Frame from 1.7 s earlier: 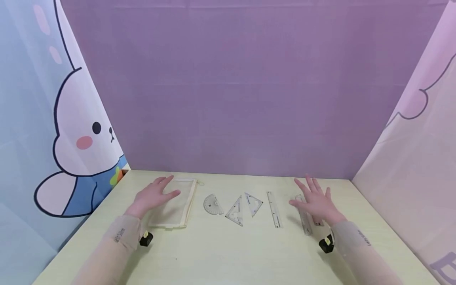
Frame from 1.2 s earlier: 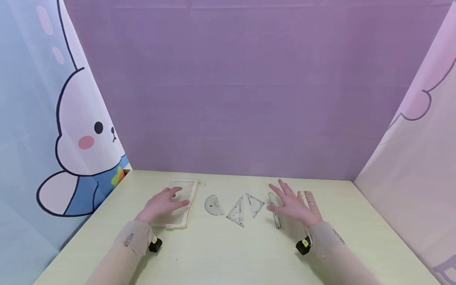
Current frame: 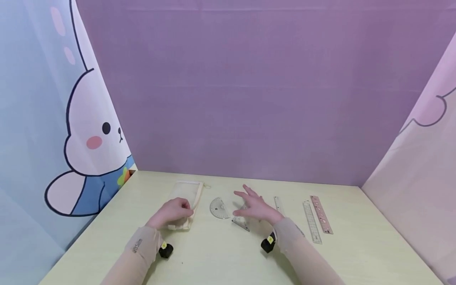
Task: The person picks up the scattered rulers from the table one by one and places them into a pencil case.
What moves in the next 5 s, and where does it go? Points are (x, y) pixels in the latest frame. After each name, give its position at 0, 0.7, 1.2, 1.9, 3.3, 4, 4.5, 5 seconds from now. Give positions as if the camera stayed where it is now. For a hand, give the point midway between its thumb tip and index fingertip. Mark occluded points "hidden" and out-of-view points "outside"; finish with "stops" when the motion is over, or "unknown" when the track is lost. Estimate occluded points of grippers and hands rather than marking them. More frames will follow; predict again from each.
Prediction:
right hand: (233, 203) (222, 202) (219, 207) stops

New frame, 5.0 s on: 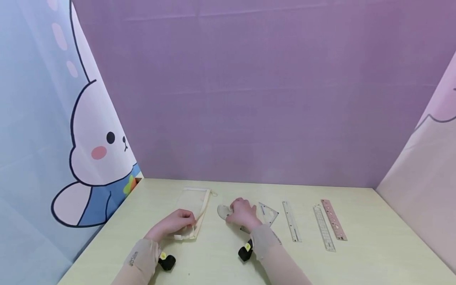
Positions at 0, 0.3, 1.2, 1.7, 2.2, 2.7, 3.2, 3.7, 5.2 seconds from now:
clear semicircular protractor: (225, 212) (225, 214) (230, 210) (230, 207) (229, 205) (227, 204) (225, 205) (221, 208) (206, 216)
left hand: (192, 225) (192, 225) (193, 225) (195, 223) (195, 223) (193, 221) (191, 219) (192, 217) (198, 218)
right hand: (227, 215) (227, 217) (230, 206) (231, 203) (231, 201) (230, 200) (228, 201) (222, 204) (207, 215)

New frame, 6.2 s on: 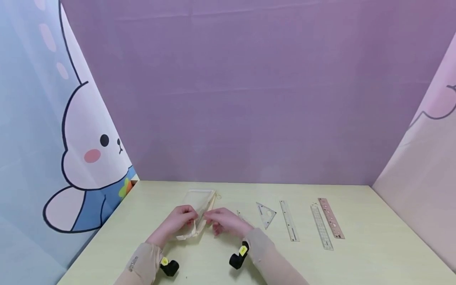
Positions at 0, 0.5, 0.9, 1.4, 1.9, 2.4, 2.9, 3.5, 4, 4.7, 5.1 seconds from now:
right hand: (202, 217) (226, 205) (241, 211) (239, 222) (242, 228) (242, 218) stops

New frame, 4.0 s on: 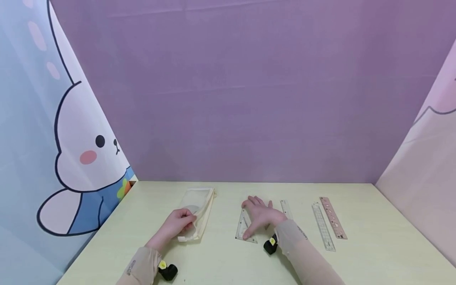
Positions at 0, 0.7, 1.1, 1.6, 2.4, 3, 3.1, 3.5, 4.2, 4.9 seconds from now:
long clear set square: (245, 228) (245, 228) (245, 228) (245, 230) (244, 224) (244, 220) (244, 220) (245, 216) (243, 211) (241, 209)
right hand: (241, 222) (242, 219) (242, 220) (242, 219) (239, 209) (240, 204) (240, 205) (241, 206) stops

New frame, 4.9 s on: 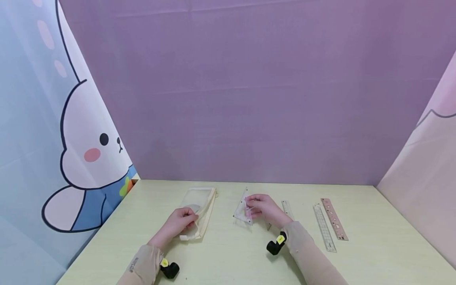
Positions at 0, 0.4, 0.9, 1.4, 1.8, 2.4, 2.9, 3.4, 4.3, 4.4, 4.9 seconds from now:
long clear set square: (243, 209) (243, 209) (239, 209) (233, 210) (225, 211) (214, 212) (205, 216) (198, 218) hidden hidden hidden
right hand: (245, 203) (244, 203) (241, 204) (235, 204) (227, 205) (216, 207) (207, 211) (199, 214) (197, 223) (196, 224) (197, 228)

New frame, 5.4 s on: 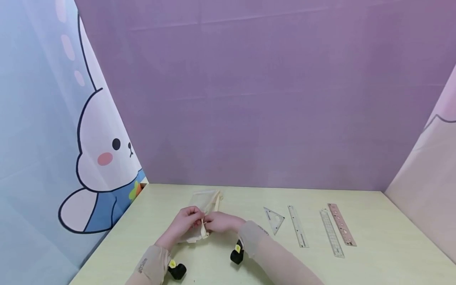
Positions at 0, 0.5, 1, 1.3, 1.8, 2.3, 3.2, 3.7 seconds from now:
right hand: (203, 229) (240, 211) (265, 219) (266, 220) (271, 222) stops

